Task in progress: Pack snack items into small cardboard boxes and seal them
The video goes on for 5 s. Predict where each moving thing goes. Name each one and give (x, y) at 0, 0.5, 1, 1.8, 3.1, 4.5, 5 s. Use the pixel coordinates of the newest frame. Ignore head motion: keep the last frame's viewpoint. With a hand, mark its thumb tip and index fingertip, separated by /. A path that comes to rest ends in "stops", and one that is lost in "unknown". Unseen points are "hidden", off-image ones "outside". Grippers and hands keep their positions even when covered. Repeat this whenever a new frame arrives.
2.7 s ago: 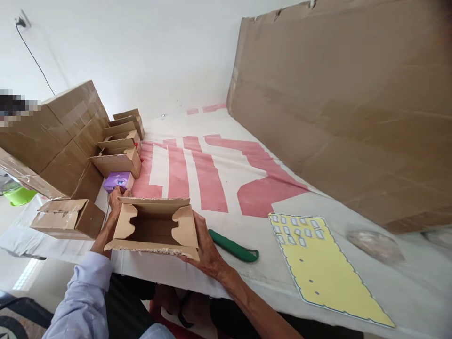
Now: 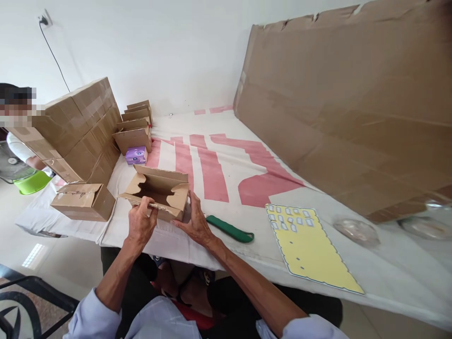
open small cardboard box: (158, 193) (145, 186) (125, 159) (126, 158) (128, 154) stops
left hand: (153, 209)/(154, 205) (138, 200)/(139, 194) (126, 164)/(123, 159) (140, 169)/(135, 172) (156, 188)/(155, 184) (151, 241)/(151, 237) (151, 242)/(151, 238)
right hand: (170, 219)/(189, 189) (172, 219)/(181, 193) (175, 217)/(180, 195) (178, 216)/(179, 198) (187, 218)/(183, 210) (218, 224)/(211, 214) unknown

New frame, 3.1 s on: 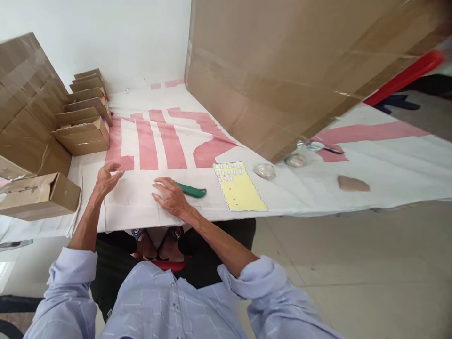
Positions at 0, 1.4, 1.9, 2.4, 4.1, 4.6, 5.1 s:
left hand: (121, 171)/(120, 167) (125, 223)/(124, 219) (125, 223)/(125, 220) (127, 226)/(125, 219) unknown
right hand: (154, 193)/(149, 187) (178, 190)/(172, 183) unknown

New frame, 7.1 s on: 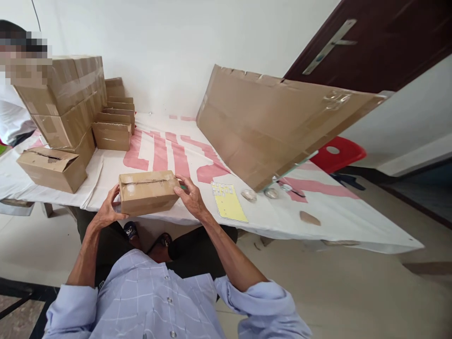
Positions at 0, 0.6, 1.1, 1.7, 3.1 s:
closed taped cardboard box: (148, 192) (147, 190) (157, 188) (159, 187) (160, 193)
left hand: (130, 215)/(121, 181) (129, 211)/(125, 177) (139, 210)/(126, 173) (147, 208)/(137, 179) (156, 209)/(144, 176)
right hand: (173, 186)/(172, 176) (172, 177)/(171, 180) (176, 178)/(174, 175) (179, 167)/(172, 164) (149, 179)/(149, 181)

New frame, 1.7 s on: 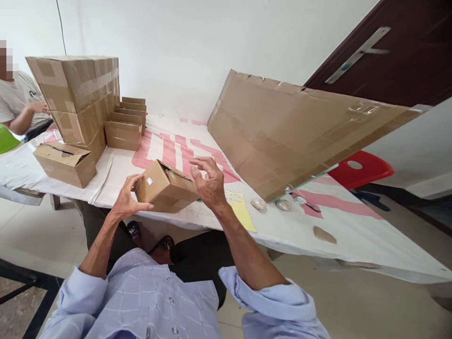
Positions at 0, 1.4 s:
right hand: (188, 168)/(182, 165) (157, 179)/(157, 181)

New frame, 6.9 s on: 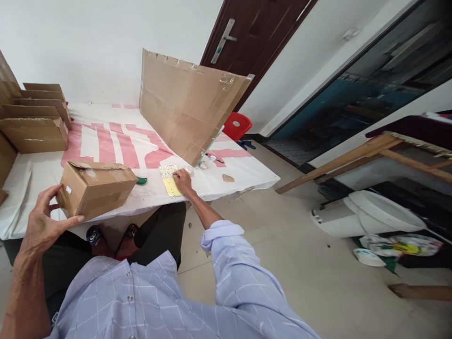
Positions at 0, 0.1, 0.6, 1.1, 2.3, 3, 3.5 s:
closed taped cardboard box: (96, 188) (96, 188) (95, 188) (96, 188) (96, 204) stops
left hand: (84, 214)/(62, 184) (84, 213)/(62, 184) (85, 211)/(63, 182) (84, 214)/(65, 185) (98, 220)/(77, 190) stops
right hand: (175, 176)/(171, 177) (175, 176)/(171, 177) (174, 174)/(170, 177) (177, 175)/(173, 176) (79, 193)/(82, 196) (82, 189)/(82, 192) (80, 188)/(82, 190)

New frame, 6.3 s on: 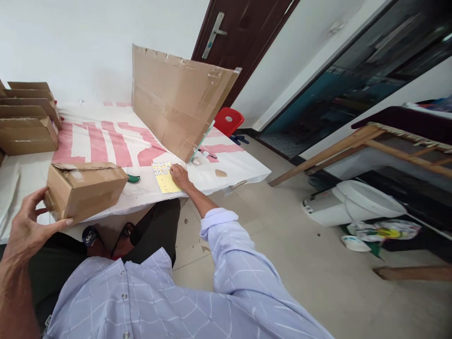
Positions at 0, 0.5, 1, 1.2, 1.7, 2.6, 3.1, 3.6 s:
right hand: (173, 171)/(169, 172) (171, 171)/(169, 173) (171, 172)/(168, 172) (172, 172)/(169, 172) (170, 172)/(166, 172) (169, 169)/(167, 172) (168, 171)/(167, 171) (166, 166)/(170, 163)

